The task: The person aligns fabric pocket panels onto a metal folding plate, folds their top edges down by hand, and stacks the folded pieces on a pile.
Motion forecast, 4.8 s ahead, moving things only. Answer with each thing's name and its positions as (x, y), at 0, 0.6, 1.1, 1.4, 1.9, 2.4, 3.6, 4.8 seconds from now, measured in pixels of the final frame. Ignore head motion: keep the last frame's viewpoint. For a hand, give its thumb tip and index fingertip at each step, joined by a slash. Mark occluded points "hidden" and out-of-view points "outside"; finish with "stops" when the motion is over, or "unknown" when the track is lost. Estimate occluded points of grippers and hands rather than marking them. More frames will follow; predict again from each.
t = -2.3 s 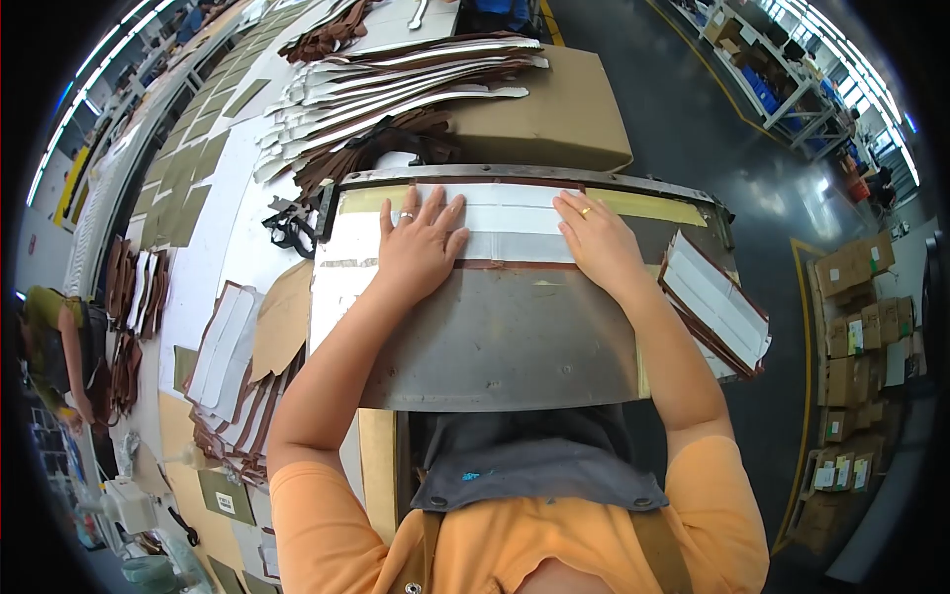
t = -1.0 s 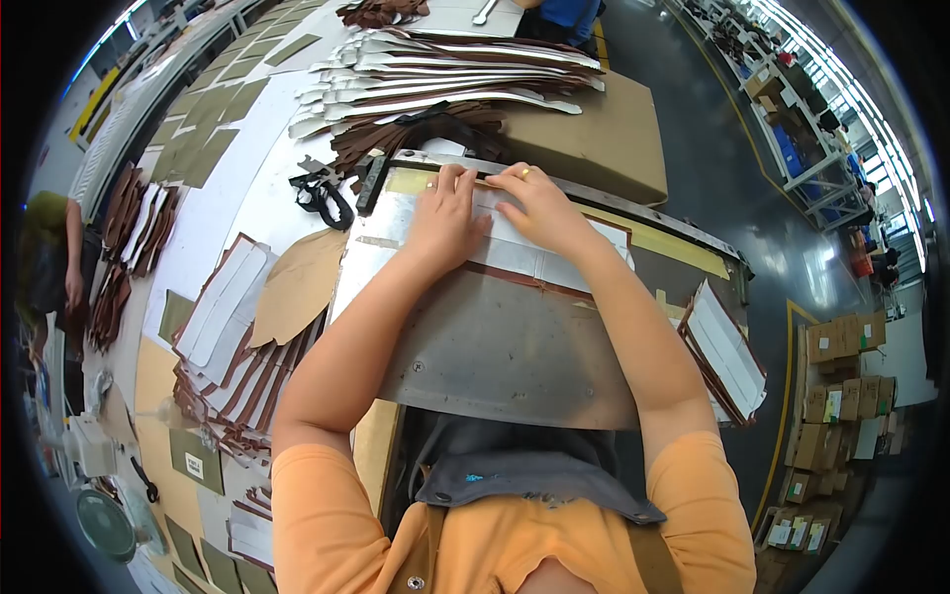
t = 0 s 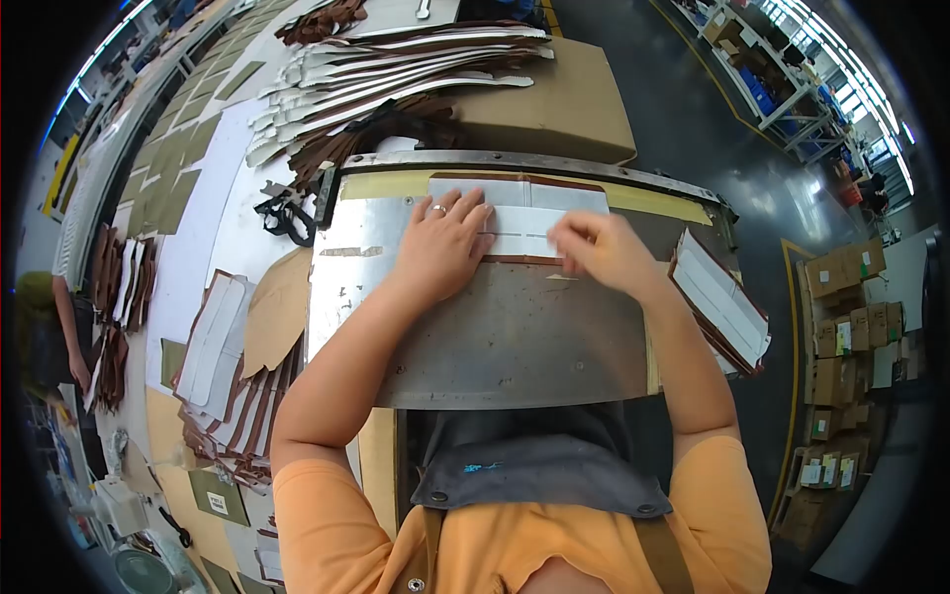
white pocket panel with brown edges: (517, 220) (518, 212) (518, 214) (511, 224) (514, 216) (700, 221) (710, 299) (725, 301)
stack of white panels with brown edges: (230, 401) (230, 401) (230, 401) (230, 401) (230, 401) (230, 401) (136, 465) (403, 359)
left hand: (485, 236)/(482, 206) (473, 215)/(474, 182) (470, 217)/(473, 190) (465, 218)/(464, 186) (467, 207)/(444, 175) (282, 267)/(261, 246) unknown
right hand: (553, 244)/(556, 254) (573, 216)/(566, 191) (554, 202)/(546, 181) (479, 191)/(471, 174) (599, 200)/(600, 189) (785, 274)/(793, 248) (691, 285)/(686, 268) (579, 175)/(580, 147)

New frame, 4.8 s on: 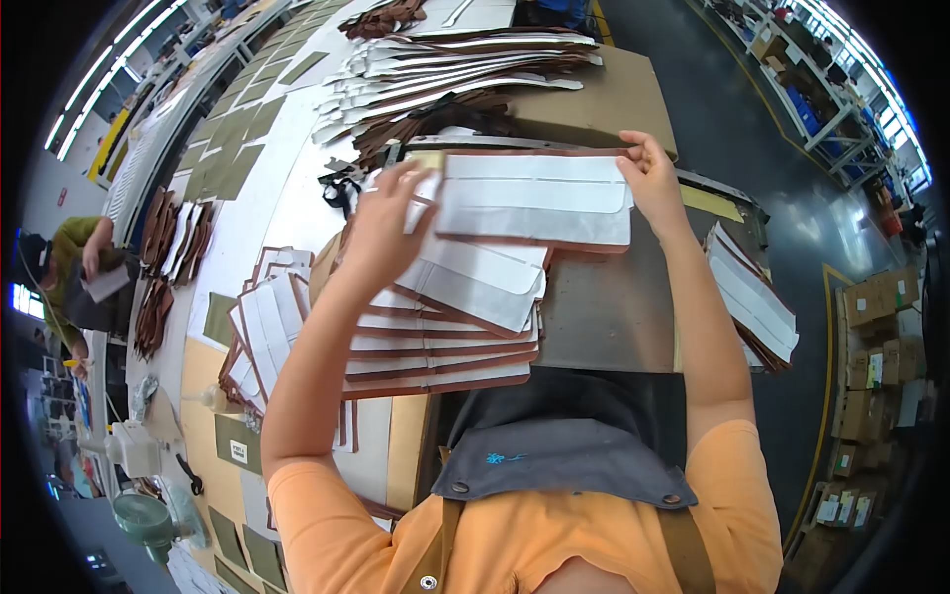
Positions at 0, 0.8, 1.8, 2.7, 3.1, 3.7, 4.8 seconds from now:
white pocket panel with brown edges: (531, 200) (579, 198) (573, 198) (592, 158) (554, 189) (574, 197) (576, 197)
left hand: (431, 207)/(425, 167) (531, 192)/(529, 164) (522, 195)/(523, 175) (497, 130)/(496, 111) (533, 193)/(532, 169) (536, 196)/(526, 168) (535, 190)/(513, 155)
right hand: (615, 160)/(617, 137) (641, 207)/(643, 185) (605, 178)/(596, 160) (625, 197)/(615, 201) (609, 202)/(606, 180) (624, 203)/(622, 183) (636, 187)/(637, 184)

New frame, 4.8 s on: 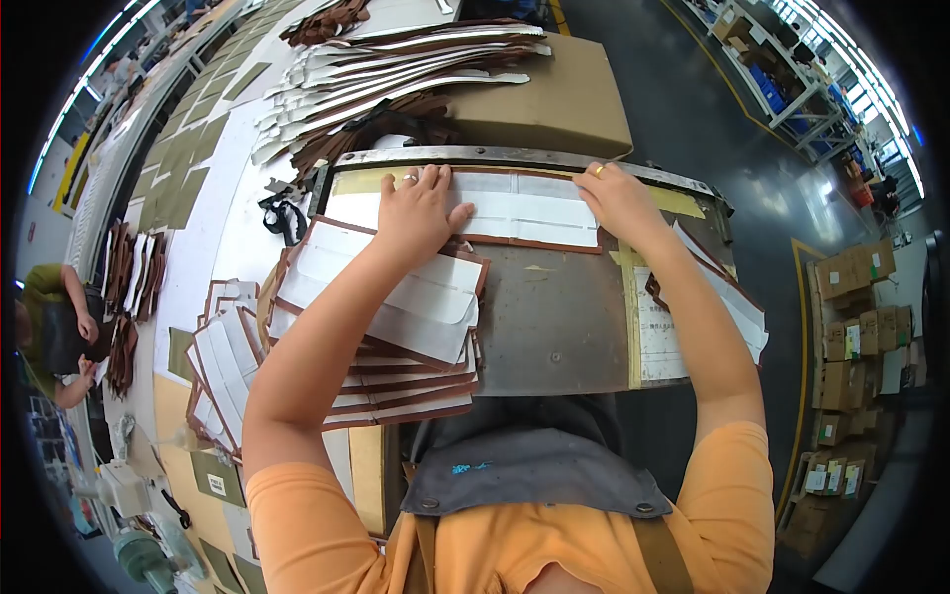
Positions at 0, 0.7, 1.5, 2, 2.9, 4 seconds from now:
white pocket panel with brown edges: (515, 208) (506, 207) (504, 208) (504, 209) (507, 209) (545, 242)
left hand: (469, 205)/(444, 167) (434, 227)/(444, 209) (427, 260)/(455, 232) (449, 198)/(453, 171) (504, 274)/(524, 245) (518, 295)/(548, 273)
right hand: (582, 192)/(583, 188) (515, 270)/(485, 245) (531, 265)/(516, 247) (518, 183)/(496, 171) (567, 275)/(543, 248) (548, 200)/(549, 187)

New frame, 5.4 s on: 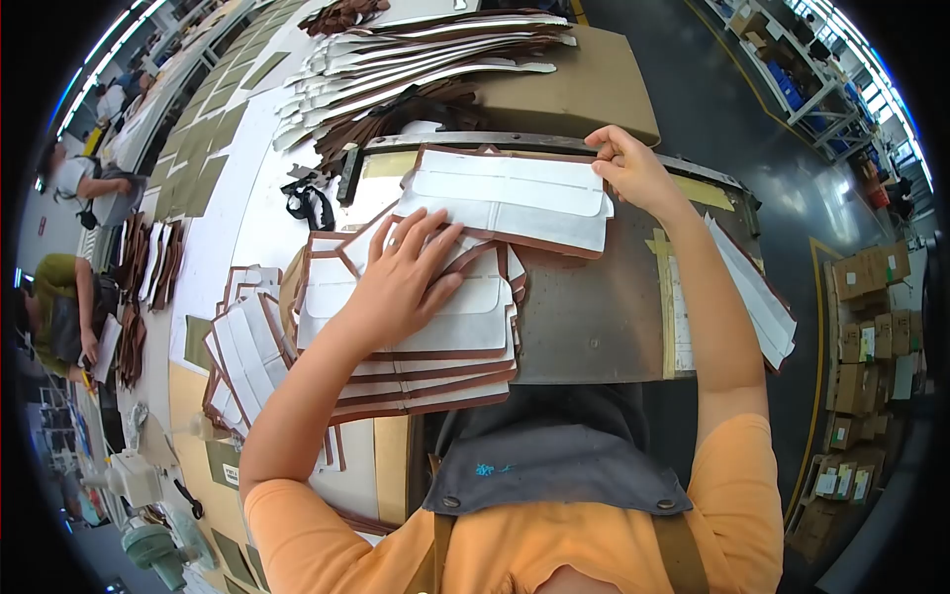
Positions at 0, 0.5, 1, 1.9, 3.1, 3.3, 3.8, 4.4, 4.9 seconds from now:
white pocket panel with brown edges: (505, 200) (539, 198) (545, 193) (551, 197) (568, 172) (605, 94) (532, 191) stops
white pocket panel with brown edges: (445, 255) (471, 280) (459, 301) stops
left hand: (448, 280)/(458, 229) (417, 318)/(436, 288) (496, 199)/(478, 163) (497, 197)/(495, 164) (459, 139)/(447, 103) (432, 117)/(423, 89) (499, 200)/(507, 173) (507, 199)/(507, 167) (503, 204)/(502, 166)
right hand: (597, 164)/(591, 147) (623, 157)/(616, 145) (619, 173)/(620, 158) (627, 209)/(617, 178) (592, 144)/(590, 130) (651, 118)/(638, 116) (591, 192)/(586, 170) (600, 199)/(596, 177) (514, 166)/(504, 153)

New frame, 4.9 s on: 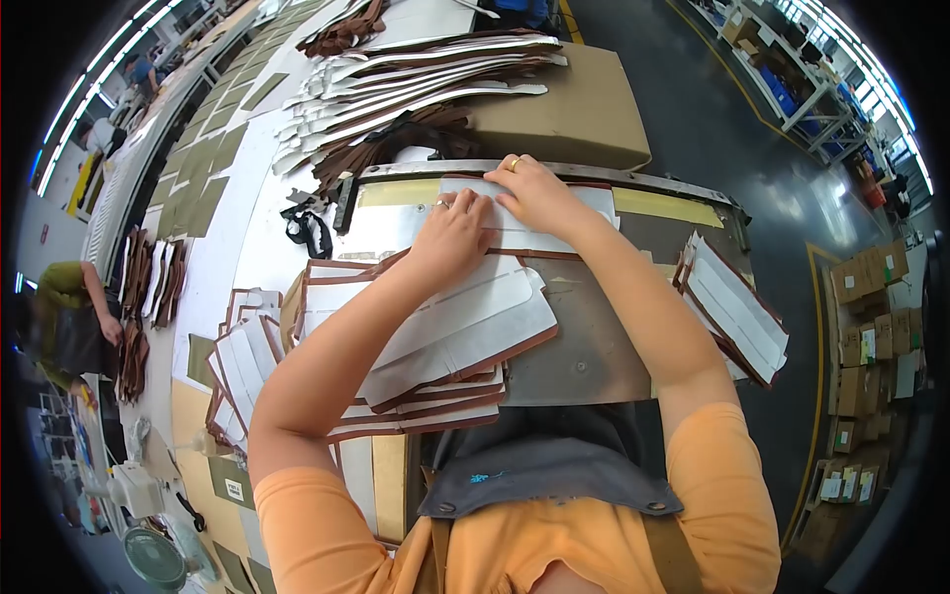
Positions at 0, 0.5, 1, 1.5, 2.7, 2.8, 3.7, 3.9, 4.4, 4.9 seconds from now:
white pocket panel with brown edges: (525, 220) (533, 219) (642, 238) (731, 299) stops
white pocket panel with brown edges: (448, 330) (448, 330) (448, 330) (453, 324) (541, 219) (542, 218) (532, 229) (533, 233) (595, 126) (522, 216)
left hand: (492, 232)/(491, 194) (487, 219)/(467, 183) (425, 186)/(413, 166) (469, 230)/(469, 224) (488, 220)/(486, 188) (487, 220)/(485, 187) (476, 217)/(474, 193) (470, 217)/(468, 182) (428, 152)/(419, 132) (480, 231)/(481, 205)
right hand: (502, 194)/(493, 181) (589, 197)/(588, 195) (740, 244)/(743, 222) (525, 254)/(525, 229) (602, 218)/(601, 197) (604, 220)/(601, 198) (515, 195)/(506, 178) (507, 200)/(501, 185) (640, 149)/(629, 141) (575, 215)/(571, 191)

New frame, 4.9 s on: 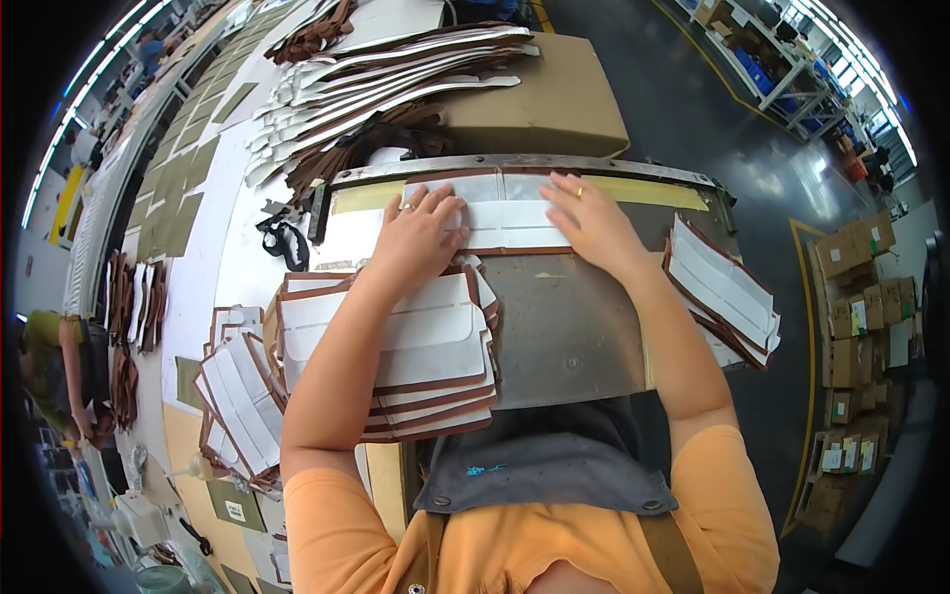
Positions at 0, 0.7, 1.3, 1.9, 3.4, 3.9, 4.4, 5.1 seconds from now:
white pocket panel with brown edges: (500, 212) (510, 211) (517, 208) (512, 208) (505, 214) (519, 220) (697, 248) (730, 315)
left hand: (458, 231)/(457, 204) (460, 225)/(467, 193) (473, 219)/(481, 185) (479, 219)/(482, 188) (471, 215)/(449, 179) (463, 211)/(434, 178) (389, 206)/(378, 177) (463, 223)/(459, 221)
right hand: (556, 208)/(549, 183) (564, 215)/(555, 186) (564, 216)/(560, 193) (521, 208)/(518, 180) (508, 192)/(498, 185) (604, 194)/(615, 187) (780, 254)/(784, 231) (433, 118)/(438, 125)

